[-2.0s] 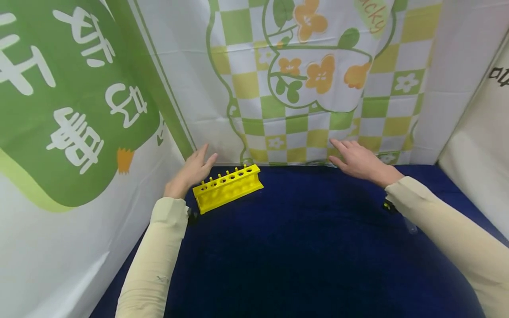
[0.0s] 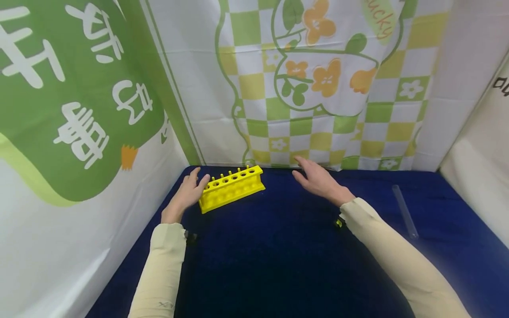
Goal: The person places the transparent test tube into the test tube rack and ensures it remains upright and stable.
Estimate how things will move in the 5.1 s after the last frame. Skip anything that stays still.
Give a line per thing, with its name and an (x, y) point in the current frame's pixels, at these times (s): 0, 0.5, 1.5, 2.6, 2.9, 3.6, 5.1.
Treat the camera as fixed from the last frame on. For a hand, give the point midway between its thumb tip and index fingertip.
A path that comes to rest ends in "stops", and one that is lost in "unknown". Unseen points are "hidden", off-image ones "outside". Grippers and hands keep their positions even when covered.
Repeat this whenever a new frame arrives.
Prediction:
left hand: (199, 171) (199, 175) (200, 186) stops
right hand: (285, 165) (279, 166) (274, 171) (265, 173) (263, 172) (257, 171) (248, 173)

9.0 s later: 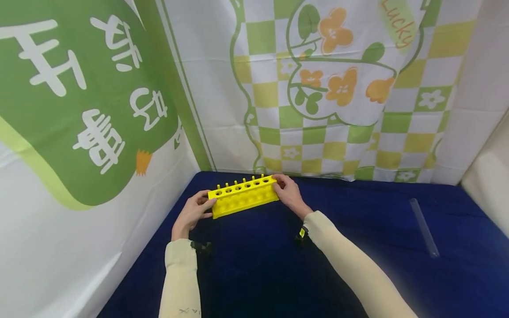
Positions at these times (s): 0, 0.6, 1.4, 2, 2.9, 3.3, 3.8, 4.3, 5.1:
yellow test tube rack: (243, 196) (244, 198) (246, 198) (250, 198) (253, 198) (253, 198) (256, 198) (258, 199) (263, 199)
left hand: (210, 195) (211, 195) (213, 195) (216, 194) (221, 192) (219, 193) (221, 194) (223, 193) (227, 193)
right hand: (265, 180) (266, 181) (268, 181) (272, 182) (276, 181) (274, 183) (276, 184) (279, 186) (284, 187)

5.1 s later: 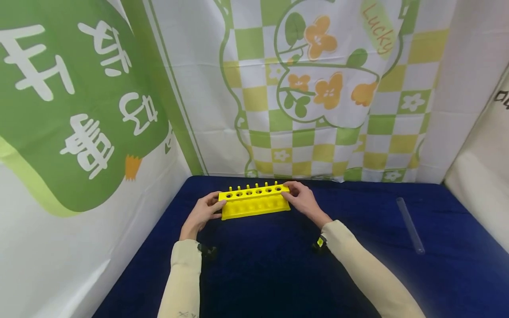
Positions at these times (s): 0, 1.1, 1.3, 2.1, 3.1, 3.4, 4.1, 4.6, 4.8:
yellow test tube rack: (254, 201) (264, 201) (265, 201) (270, 203) (276, 203) (277, 203) stops
left hand: (219, 196) (228, 195) (228, 194) (234, 195) (240, 195) (241, 195) stops
right hand: (275, 189) (285, 191) (285, 190) (291, 193) (297, 194) (298, 194) (300, 194) stops

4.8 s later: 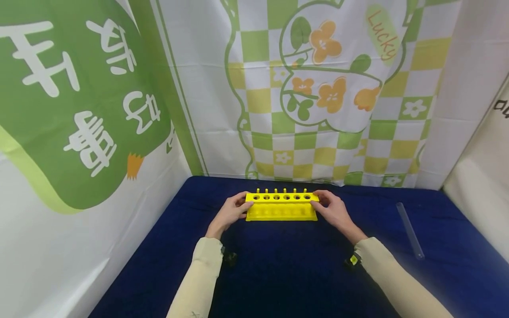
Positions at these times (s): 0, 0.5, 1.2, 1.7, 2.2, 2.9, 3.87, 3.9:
yellow test tube rack: (282, 206) (286, 205) (291, 205) (296, 205) (302, 205) (307, 206) stops
left hand: (246, 196) (250, 195) (257, 194) (263, 195) (267, 195) stops
right hand: (303, 197) (307, 197) (313, 197) (318, 197) (324, 198) (329, 199) (337, 199) (338, 199)

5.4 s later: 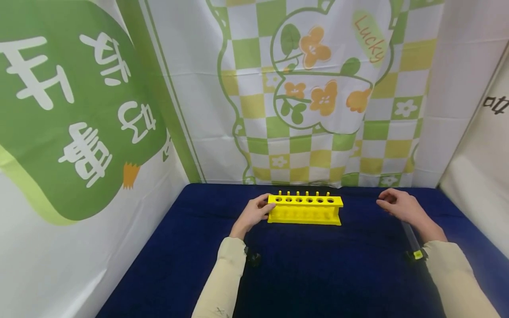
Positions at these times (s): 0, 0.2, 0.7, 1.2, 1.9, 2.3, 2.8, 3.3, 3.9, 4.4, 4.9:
transparent test tube: (409, 231) (409, 231) (409, 231) (409, 231) (408, 229) (407, 229) (406, 228) (405, 225) (403, 219) (398, 214) (395, 211)
right hand: (366, 199) (369, 200) (377, 204) (385, 207) (391, 213) (391, 214) (390, 215) (389, 211) (388, 203) (383, 197) (379, 192)

